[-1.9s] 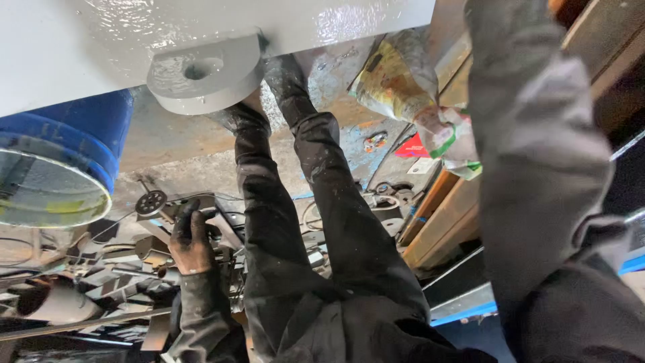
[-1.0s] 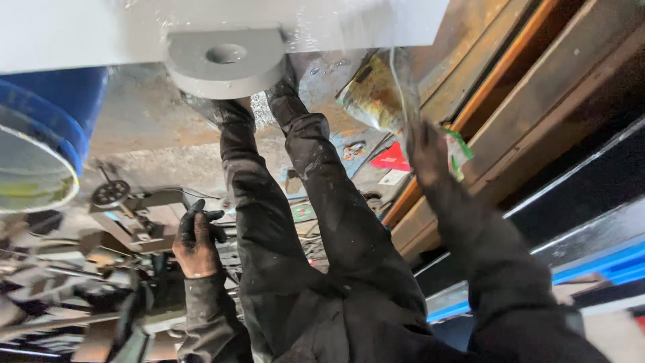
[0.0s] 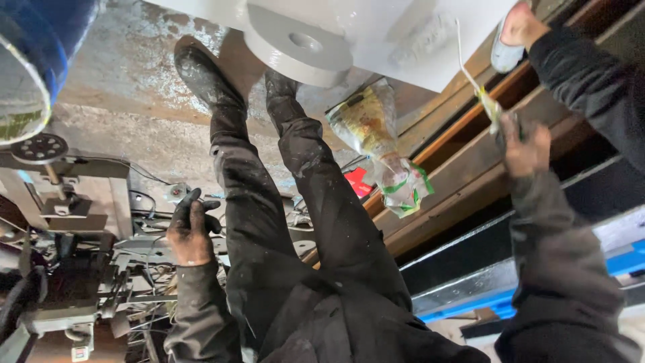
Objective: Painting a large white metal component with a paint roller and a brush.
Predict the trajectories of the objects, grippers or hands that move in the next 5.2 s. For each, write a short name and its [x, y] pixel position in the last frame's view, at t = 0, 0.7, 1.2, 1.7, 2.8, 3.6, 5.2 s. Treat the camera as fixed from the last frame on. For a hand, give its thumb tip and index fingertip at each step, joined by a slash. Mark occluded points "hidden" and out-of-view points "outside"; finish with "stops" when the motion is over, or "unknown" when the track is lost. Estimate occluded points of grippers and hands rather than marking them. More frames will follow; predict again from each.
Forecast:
blue paint bucket: [30, 63] [30, 63] [30, 63] [30, 63] [30, 63] outside [21, 175]
small paint roller with yellow handle: [479, 91] [484, 55] [402, 69] [149, 127] outside outside [172, 58]
left hand: [199, 204]/[199, 192] [177, 224]/[180, 212] [148, 261]/[154, 245] [97, 268]/[108, 251] outside outside [35, 242]/[48, 238]
right hand: [506, 127]/[513, 118] [515, 104]/[511, 106] [431, 152]/[448, 130] [198, 187]/[198, 163] outside outside [230, 183]/[206, 157]

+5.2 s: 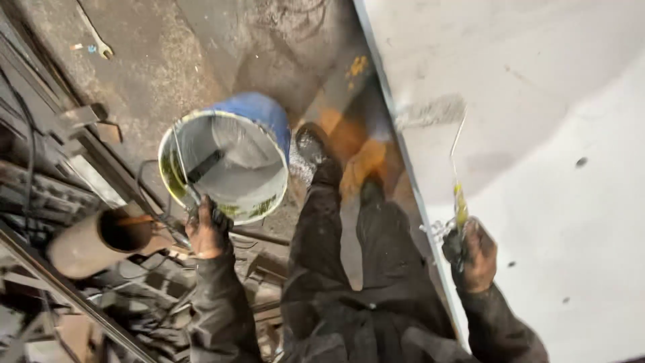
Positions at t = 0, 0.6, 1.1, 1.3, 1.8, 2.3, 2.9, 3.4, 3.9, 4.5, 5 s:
blue paint bucket: [228, 156] [276, 158] [277, 142] stops
small paint roller with yellow handle: [457, 182] [504, 189] [511, 200] [520, 201] [534, 188] [522, 168] [508, 150] [455, 154] [442, 153] [448, 52] [411, 2]
left hand: [197, 214]/[204, 213] [259, 212]/[264, 211] [412, 181]/[409, 169] [428, 144]/[446, 132] [414, 94]/[413, 74] [254, 85]/[225, 85] unknown
right hand: [461, 252]/[462, 236] [502, 231]/[484, 233] [495, 238]/[480, 231] [505, 234]/[487, 232] [529, 221]/[508, 223] [504, 213]/[507, 205] [489, 201]/[495, 186] [464, 193]/[457, 188] [432, 192]/[436, 193] [467, 87]/[450, 101] [419, 47]/[413, 56]

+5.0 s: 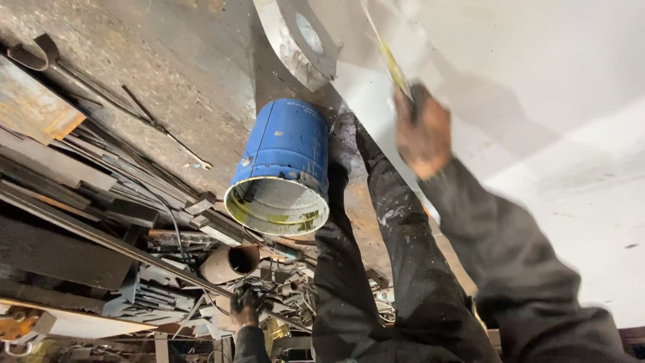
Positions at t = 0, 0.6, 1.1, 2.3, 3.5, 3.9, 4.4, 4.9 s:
small paint roller with yellow handle: [385, 48] [448, 82] [371, 98] [398, 142] [396, 119] [443, 102] [371, 0] [332, 9]
left hand: [249, 294]/[240, 290] [256, 288]/[255, 284] [257, 298]/[255, 293] [250, 280]/[250, 273] [268, 283]/[270, 276] [275, 279]/[275, 276] [278, 286]/[280, 279] [292, 289]/[296, 283]
right hand: [396, 99]/[392, 106] [478, 122]/[479, 113] [389, 122]/[388, 98] [424, 177]/[417, 157] [414, 157]/[404, 151] [452, 156]/[429, 144] outside/[397, 21] [361, 38]/[364, 65]

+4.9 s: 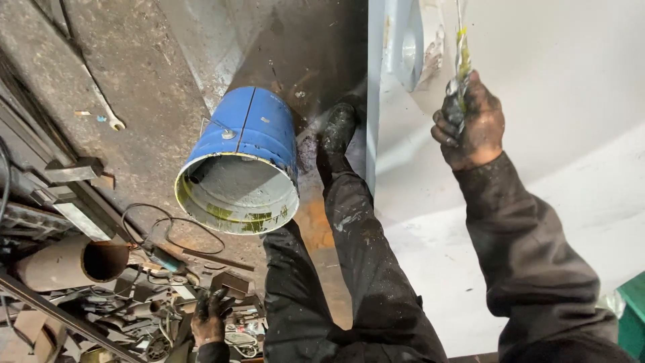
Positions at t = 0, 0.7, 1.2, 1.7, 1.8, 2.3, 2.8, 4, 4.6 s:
small paint roller with yellow handle: [462, 38] [471, 107] [435, 163] [429, 174] [428, 188] [425, 162] [404, 144] [421, 193] [385, 122]
left hand: [213, 297]/[215, 290] [216, 288]/[215, 283] [193, 287]/[193, 279] [149, 289]/[149, 282] [150, 287]/[150, 279] [183, 284]/[181, 276] [175, 292]/[171, 282] [187, 285]/[186, 275] [172, 293]/[175, 283]
right hand: [476, 71]/[456, 92] [489, 148]/[467, 169] [437, 195]/[424, 205] [430, 205]/[415, 210] [429, 219]/[411, 225] [426, 191]/[412, 201] [406, 169]/[396, 178] [411, 225]/[407, 222] [390, 140]/[399, 131]

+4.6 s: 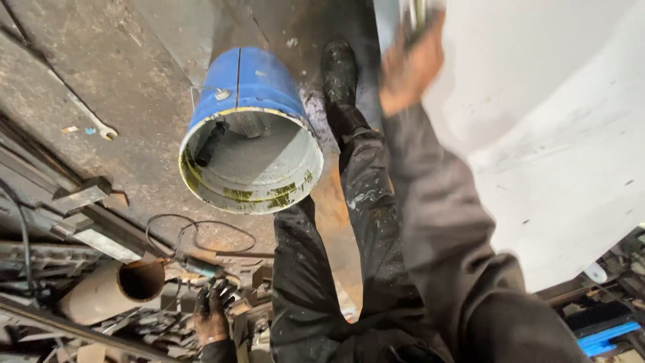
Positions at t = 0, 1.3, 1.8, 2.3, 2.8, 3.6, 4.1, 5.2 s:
small paint roller with yellow handle: [417, 10] [459, 24] [497, 36] outside [488, 78] [447, 43] [481, 116] outside
left hand: [214, 289]/[216, 279] [201, 291]/[204, 282] [208, 292]/[208, 282] [215, 291]/[215, 281] [207, 274]/[206, 267] [230, 266]/[226, 258] [218, 273]/[210, 272] [231, 299]/[220, 314]
right hand: [429, 32]/[438, 18] [456, 50]/[476, 32] [492, 78]/[506, 77] [460, 26]/[464, 13] [489, 128]/[489, 118] [464, 92]/[439, 103] [490, 157]/[472, 160] outside

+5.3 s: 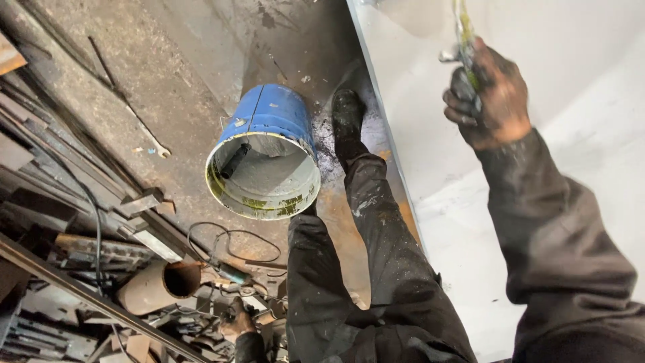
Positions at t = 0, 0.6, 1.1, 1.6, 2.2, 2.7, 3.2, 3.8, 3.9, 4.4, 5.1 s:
small paint roller with yellow handle: [463, 24] [422, 234] [404, 246] [343, 247] [297, 149] [291, 158] hidden hidden hidden hidden hidden
large paint roller with black handle: [236, 159] [236, 159] [236, 159] [236, 159] [236, 159] [236, 159] [279, 162] [263, 162] [260, 159] [262, 157] [264, 155]
left hand: [237, 296]/[228, 313] [200, 286]/[212, 282] [195, 293]/[205, 290] [225, 297]/[224, 295] [188, 285]/[184, 282] [175, 272]/[174, 268] [180, 233]/[165, 235] [226, 164]/[240, 165] [227, 167]/[241, 168] [213, 180]/[229, 178] [230, 177]/[242, 179]
right hand: [483, 40]/[455, 57] [428, 266]/[411, 263] [418, 281]/[401, 272] [360, 284]/[356, 265] [298, 157]/[303, 151] [286, 155]/[289, 150] [296, 160]/[294, 158] [274, 164]/[279, 161] [275, 165]/[281, 162] [299, 160]/[302, 160] [280, 167]/[279, 162]

